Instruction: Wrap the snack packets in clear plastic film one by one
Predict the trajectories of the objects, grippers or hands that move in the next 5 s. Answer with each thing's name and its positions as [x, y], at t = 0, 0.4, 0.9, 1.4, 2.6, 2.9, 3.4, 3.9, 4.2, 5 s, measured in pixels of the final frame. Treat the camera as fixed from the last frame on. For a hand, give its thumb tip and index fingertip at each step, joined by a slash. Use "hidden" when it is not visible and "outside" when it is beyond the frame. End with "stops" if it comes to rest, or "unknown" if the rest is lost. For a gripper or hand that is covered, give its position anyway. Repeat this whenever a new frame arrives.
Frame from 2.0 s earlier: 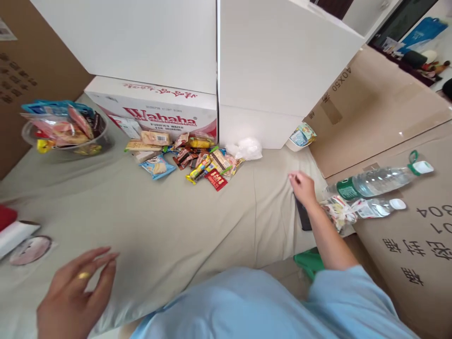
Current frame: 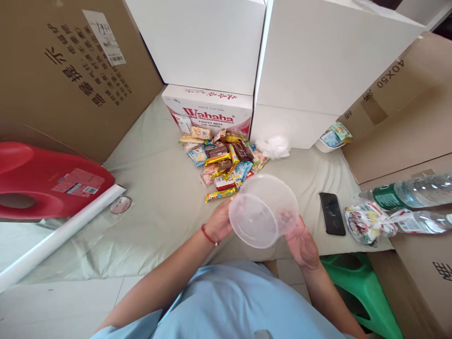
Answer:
clear round plastic tub: [263, 211] [301, 193] [307, 171] stops
clear plastic film sheet: hidden [268, 169] [269, 169] [257, 198] [242, 215] [236, 213] [235, 219] [229, 213] [231, 231] [233, 235]
clear plastic film sheet: hidden hidden hidden [250, 193] [221, 204] stops
right hand: [303, 227]/[285, 213] [308, 214]/[304, 208] [277, 176]/[274, 169] [260, 204]/[262, 202] [249, 215]/[251, 210] [249, 215]/[248, 208] [259, 211]/[259, 211] [241, 215]/[243, 214] [238, 217]/[240, 216] [247, 217]/[241, 213]

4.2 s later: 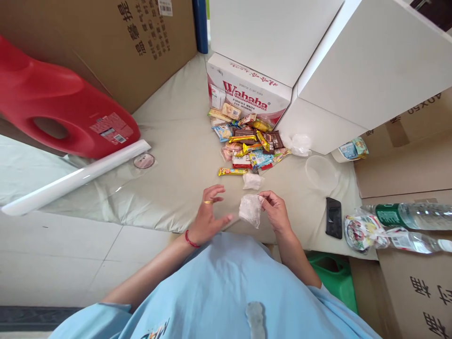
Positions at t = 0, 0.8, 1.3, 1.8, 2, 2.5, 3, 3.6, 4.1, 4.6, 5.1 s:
clear plastic film sheet: [250, 209] [252, 213] [250, 206] [252, 202] [256, 204] [252, 201] [240, 208] [239, 217] [229, 216] [221, 213] [223, 216]
clear plastic film sheet: [252, 182] [252, 182] [252, 182] [252, 182] [252, 182] [252, 182] [252, 182] [252, 182] [252, 182] [263, 186] [289, 167]
left hand: [235, 215]/[227, 192] [244, 197]/[242, 199] [249, 203]/[239, 194] [250, 220]/[246, 207] [250, 209]/[247, 213] [219, 184]/[215, 191] [210, 190]/[207, 198] [220, 201]/[218, 204] [216, 192]/[234, 200] [200, 193]/[214, 193] [202, 193]/[219, 193]
right hand: [259, 198]/[258, 198] [269, 199]/[260, 196] [254, 202]/[254, 207] [264, 198]/[267, 204] [266, 195]/[268, 201] [277, 208]/[276, 208] [288, 207]/[283, 206] [259, 207]/[260, 205] [269, 226]/[267, 203] [265, 195]/[266, 186] [282, 169]/[288, 163]

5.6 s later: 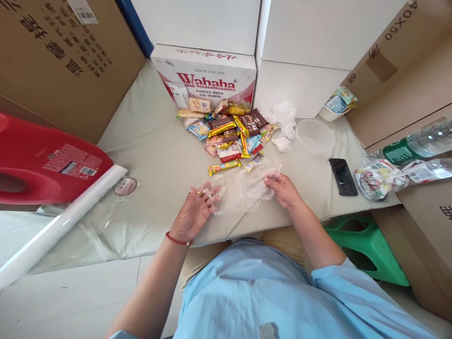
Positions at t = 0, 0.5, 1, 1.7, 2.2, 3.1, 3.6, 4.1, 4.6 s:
clear plastic film sheet: [242, 190] [243, 187] [242, 190] [251, 206] [235, 205] [254, 192] [301, 190] [279, 196] [240, 208]
left hand: [198, 185]/[213, 185] [213, 182]/[213, 190] [230, 198]/[221, 189] [245, 195]/[245, 194] [203, 176]/[200, 180] [235, 189]/[234, 172] [238, 192]/[242, 185] [264, 199]/[259, 199] [192, 243]/[188, 247]
right hand: [263, 180]/[264, 179] [266, 175]/[269, 174] [256, 205]/[252, 181] [260, 207]/[247, 197] [266, 188]/[266, 186] [273, 170]/[277, 173] [266, 177]/[269, 180] [258, 180]/[261, 183] [256, 179]/[258, 181]

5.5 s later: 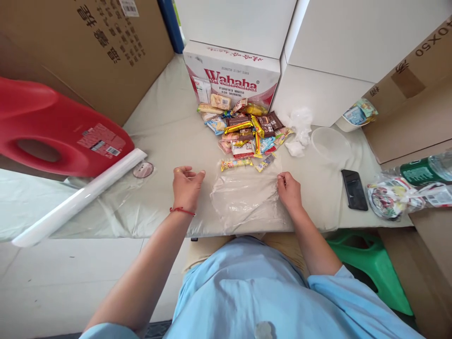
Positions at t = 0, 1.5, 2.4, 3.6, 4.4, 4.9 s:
clear plastic film sheet: [245, 198] [255, 201] stops
dark brown snack packet: [270, 123] [269, 121] [275, 119] [278, 145] [246, 193] [250, 192]
left hand: [204, 171]/[194, 169] [234, 191]/[237, 178] stops
right hand: [279, 177]/[277, 179] [272, 124]/[278, 121] [276, 126]/[275, 128] [279, 153]/[275, 147] [255, 189]/[245, 185] [258, 196]/[249, 186]

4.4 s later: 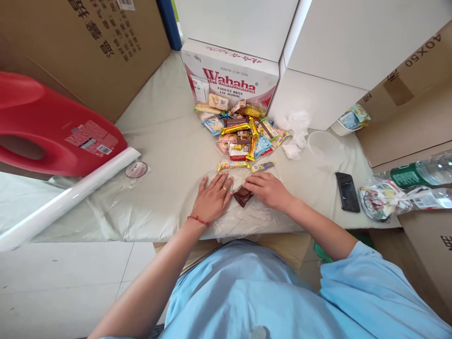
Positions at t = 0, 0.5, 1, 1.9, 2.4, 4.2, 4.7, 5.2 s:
clear plastic film sheet: [251, 207] [251, 207] [251, 207] [248, 203] [244, 196] [238, 200] [239, 203] [259, 197]
dark brown snack packet: [244, 195] [247, 195] [254, 191] [249, 197] [249, 197] [248, 198] [245, 200] [252, 195]
left hand: [232, 192]/[235, 179] [232, 192]/[236, 178] [231, 191]/[233, 176] [205, 216]/[204, 217] [197, 218]/[193, 216] [217, 194]/[224, 191] [225, 200]/[219, 203] [253, 209]/[257, 192]
right hand: [253, 191]/[243, 187] [255, 198]/[246, 188] [258, 199]/[255, 186] [285, 215]/[278, 216] [272, 185]/[272, 187] [253, 208]/[249, 212] [250, 214]/[250, 214] [270, 193]/[265, 189]

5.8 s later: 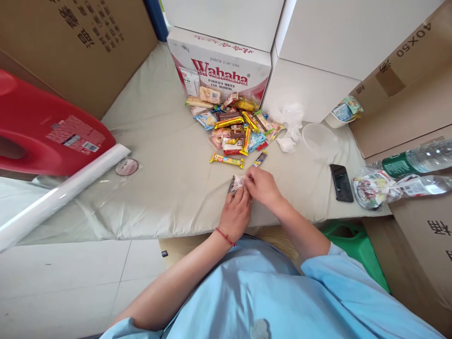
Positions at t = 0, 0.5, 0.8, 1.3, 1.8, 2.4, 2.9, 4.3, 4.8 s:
clear plastic film sheet: [238, 185] [234, 184] [272, 169] [313, 142] [312, 138] stops
clear plastic film sheet: [287, 143] [287, 143] [287, 143] [287, 143] [284, 142] [252, 188] [249, 184] [234, 189] [250, 186]
dark brown snack packet: [237, 186] [234, 184] [272, 169] [313, 142] [312, 138] stops
left hand: [246, 204]/[254, 190] [208, 207]/[214, 203] [209, 206]/[215, 202] [209, 205]/[214, 201] [209, 205]/[214, 202] [250, 202]/[240, 184] [239, 193]/[230, 181] [217, 186]/[213, 191] [217, 181]/[210, 181]
right hand: [247, 178]/[247, 180] [227, 194]/[234, 181] [274, 171]/[273, 167] [312, 135]/[312, 137] [295, 142]/[286, 139] [256, 182]/[259, 188] [264, 183]/[266, 186] [251, 186]/[252, 189] [287, 187]/[290, 186]

